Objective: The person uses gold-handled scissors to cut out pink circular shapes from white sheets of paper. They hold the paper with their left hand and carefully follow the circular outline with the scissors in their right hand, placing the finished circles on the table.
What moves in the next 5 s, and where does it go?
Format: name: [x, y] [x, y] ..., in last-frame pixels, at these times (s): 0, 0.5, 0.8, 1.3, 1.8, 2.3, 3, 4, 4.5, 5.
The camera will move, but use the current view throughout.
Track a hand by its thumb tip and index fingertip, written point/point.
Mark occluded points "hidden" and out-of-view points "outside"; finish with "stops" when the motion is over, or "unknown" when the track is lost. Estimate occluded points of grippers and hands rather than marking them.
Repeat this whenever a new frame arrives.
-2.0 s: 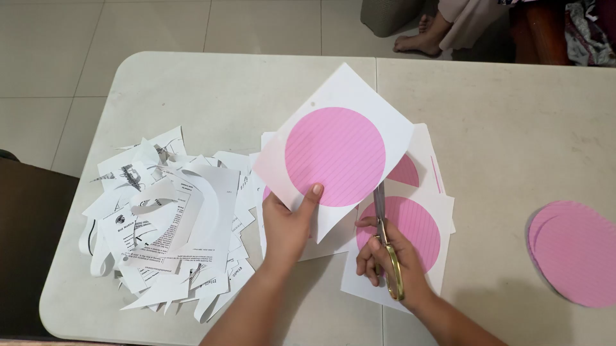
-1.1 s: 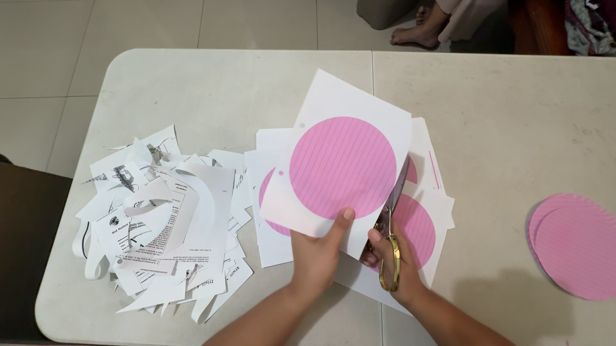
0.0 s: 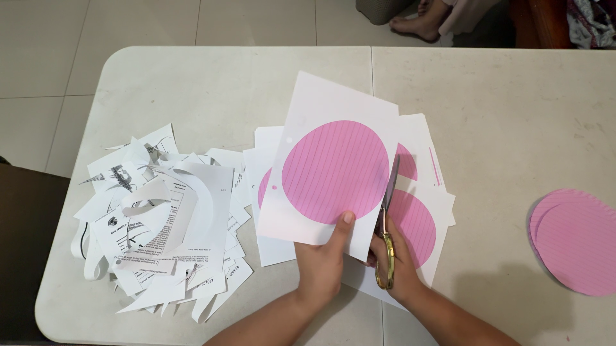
white sheet with pink circle: [335, 172] [338, 178] [337, 177] [336, 175] [334, 173] [333, 170] [338, 166] [340, 167] [335, 166] [346, 162]
right hand: [370, 234]/[362, 211] [376, 235]/[371, 206] [374, 234]/[371, 205] [374, 232]/[367, 212] [373, 230]/[367, 226] [372, 230]/[368, 230] [377, 226]/[368, 228] [379, 222]/[369, 225] [376, 224]/[373, 233] [385, 219]/[377, 228]

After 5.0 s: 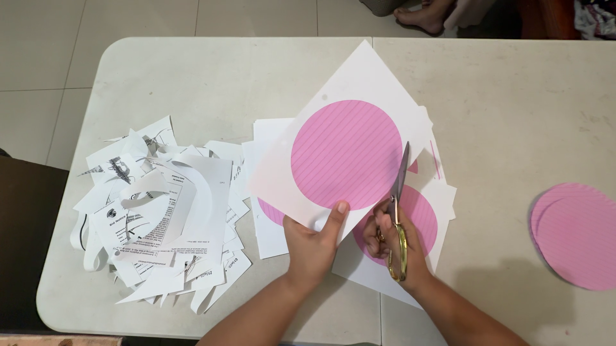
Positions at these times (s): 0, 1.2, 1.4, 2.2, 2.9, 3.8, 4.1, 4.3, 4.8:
gold-handled scissors: [396, 212] [397, 210] [397, 210] [382, 221] stops
white sheet with pink circle: [346, 155] [347, 155] [348, 153] [337, 165] [328, 172] [327, 177] [327, 177] [325, 176] [322, 172]
left hand: [343, 202]/[342, 197] [340, 200]/[338, 198] [305, 190]/[327, 184] [360, 218]/[362, 215] [357, 208]/[367, 235] [358, 211]/[374, 230] [358, 212]/[377, 231] [355, 209]/[377, 227] [354, 203]/[369, 205]
right hand: [386, 212]/[378, 221] [383, 211]/[380, 222] [382, 211]/[378, 224] [368, 225]/[364, 231] [368, 232]/[360, 236] [371, 230]/[357, 232] [371, 228]/[357, 230] [370, 228]/[358, 229] [366, 227]/[353, 224]

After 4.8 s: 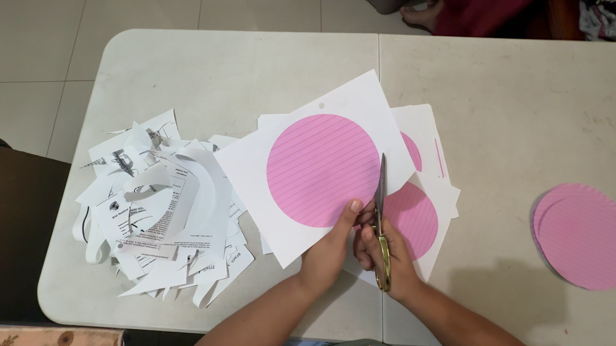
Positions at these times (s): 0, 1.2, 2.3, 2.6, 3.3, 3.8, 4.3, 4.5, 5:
left hand: [355, 202]/[369, 205] [350, 198]/[358, 193] [349, 198]/[352, 191] [356, 201]/[355, 197] [352, 197]/[351, 191] [358, 204]/[357, 198] [356, 202]/[356, 196] [356, 203]/[356, 197] [350, 196]/[350, 187]
right hand: [366, 227]/[353, 224] [366, 223]/[356, 224] [363, 224]/[358, 228] [372, 218]/[360, 219] [367, 220]/[355, 217] [376, 218]/[365, 220] [375, 219]/[363, 220] [373, 219]/[363, 220] [368, 221]/[358, 217]

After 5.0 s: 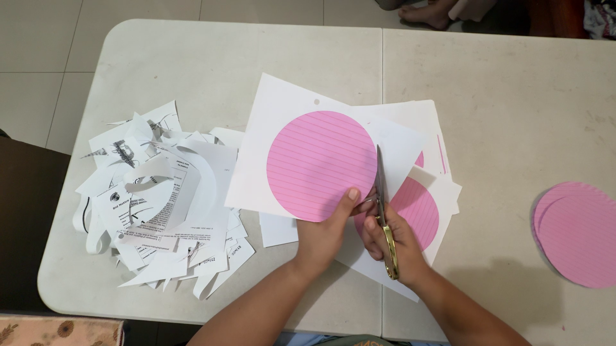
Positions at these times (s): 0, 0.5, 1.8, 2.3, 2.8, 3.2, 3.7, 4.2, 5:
left hand: [352, 192]/[352, 183] [358, 197]/[357, 188] [358, 196]/[354, 186] [364, 202]/[362, 199] [360, 198]/[355, 187] [354, 193]/[350, 181] [356, 195]/[351, 185] [358, 197]/[353, 186] [355, 194]/[356, 186]

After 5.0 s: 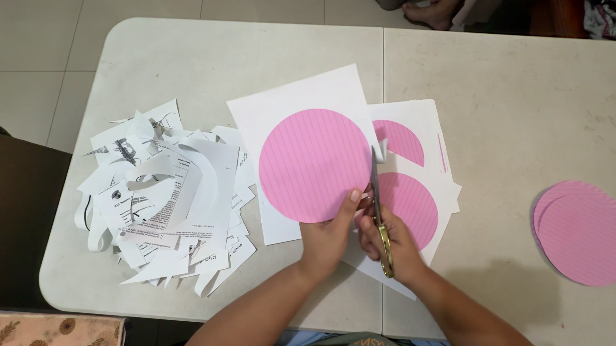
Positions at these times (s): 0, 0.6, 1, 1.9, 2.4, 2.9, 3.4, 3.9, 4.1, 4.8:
white sheet with pink circle: [315, 165] [327, 172] [325, 170] [315, 167] [324, 170] [324, 171] [317, 167] [322, 170] [321, 170] [315, 169]
left hand: [355, 194]/[356, 185] [361, 201]/[362, 199] [359, 199]/[356, 193] [350, 191]/[349, 181] [357, 196]/[353, 189] [357, 197]/[355, 189] [351, 193]/[348, 181] [355, 196]/[351, 187] [354, 196]/[351, 184] [350, 190]/[348, 182]

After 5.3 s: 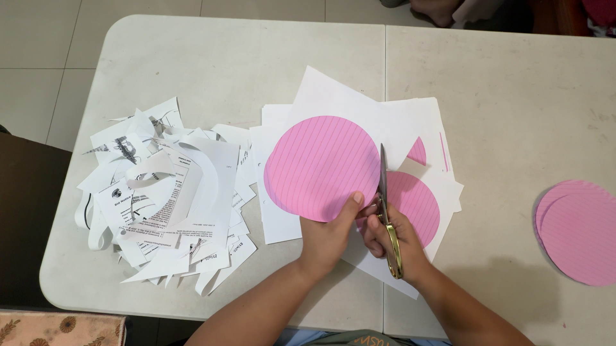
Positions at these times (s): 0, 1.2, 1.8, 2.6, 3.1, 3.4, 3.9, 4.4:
left hand: [356, 195]/[354, 184] [356, 196]/[356, 188] [358, 198]/[356, 190] [355, 192]/[357, 184] [363, 201]/[364, 198] [360, 201]/[359, 193] [356, 196]/[359, 189] [357, 202]/[353, 193]

